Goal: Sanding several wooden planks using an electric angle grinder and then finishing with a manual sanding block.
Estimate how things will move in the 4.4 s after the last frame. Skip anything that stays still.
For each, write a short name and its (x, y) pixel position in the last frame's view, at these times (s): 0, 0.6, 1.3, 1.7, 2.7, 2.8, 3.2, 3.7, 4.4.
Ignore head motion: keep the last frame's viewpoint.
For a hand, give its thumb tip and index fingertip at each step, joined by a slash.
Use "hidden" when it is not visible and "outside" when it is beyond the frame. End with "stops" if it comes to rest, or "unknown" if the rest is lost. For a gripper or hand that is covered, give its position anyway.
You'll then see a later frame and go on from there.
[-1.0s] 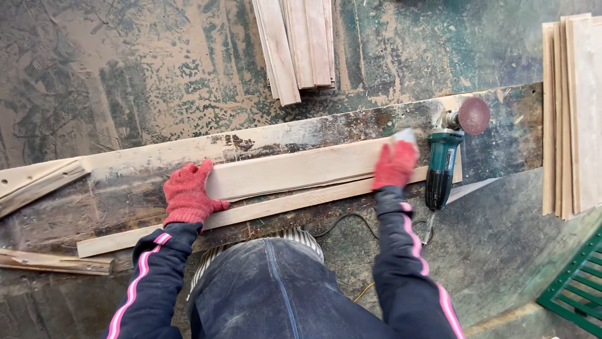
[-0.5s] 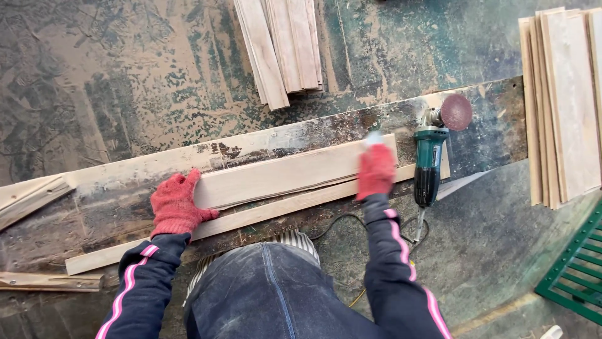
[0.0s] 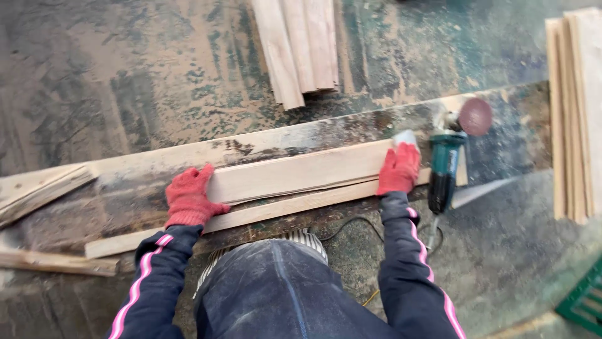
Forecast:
stack of thin pale wooden planks: (306, 170) (312, 183) (300, 183) (308, 183) (306, 191) (302, 194) (298, 195) (312, 197) (314, 181)
small gray-white sanding block: (405, 139) (288, 169) (336, 156) (286, 164) (219, 179) (257, 177) (339, 170) (341, 173) (414, 153)
left hand: (230, 210)/(210, 169) (226, 216)/(206, 172) (221, 207)/(196, 160) (205, 160)/(227, 153) (197, 173)/(223, 159) (184, 171)/(217, 160) (193, 193)/(208, 170) (221, 206)/(220, 175) (231, 227)/(235, 198)
right hand: (381, 154)/(396, 143) (279, 188)/(283, 171) (328, 168)/(340, 159) (268, 180)/(279, 165) (205, 222)/(222, 179) (229, 211)/(248, 173) (311, 190)/(328, 167) (314, 198)/(331, 173) (388, 165)/(408, 153)

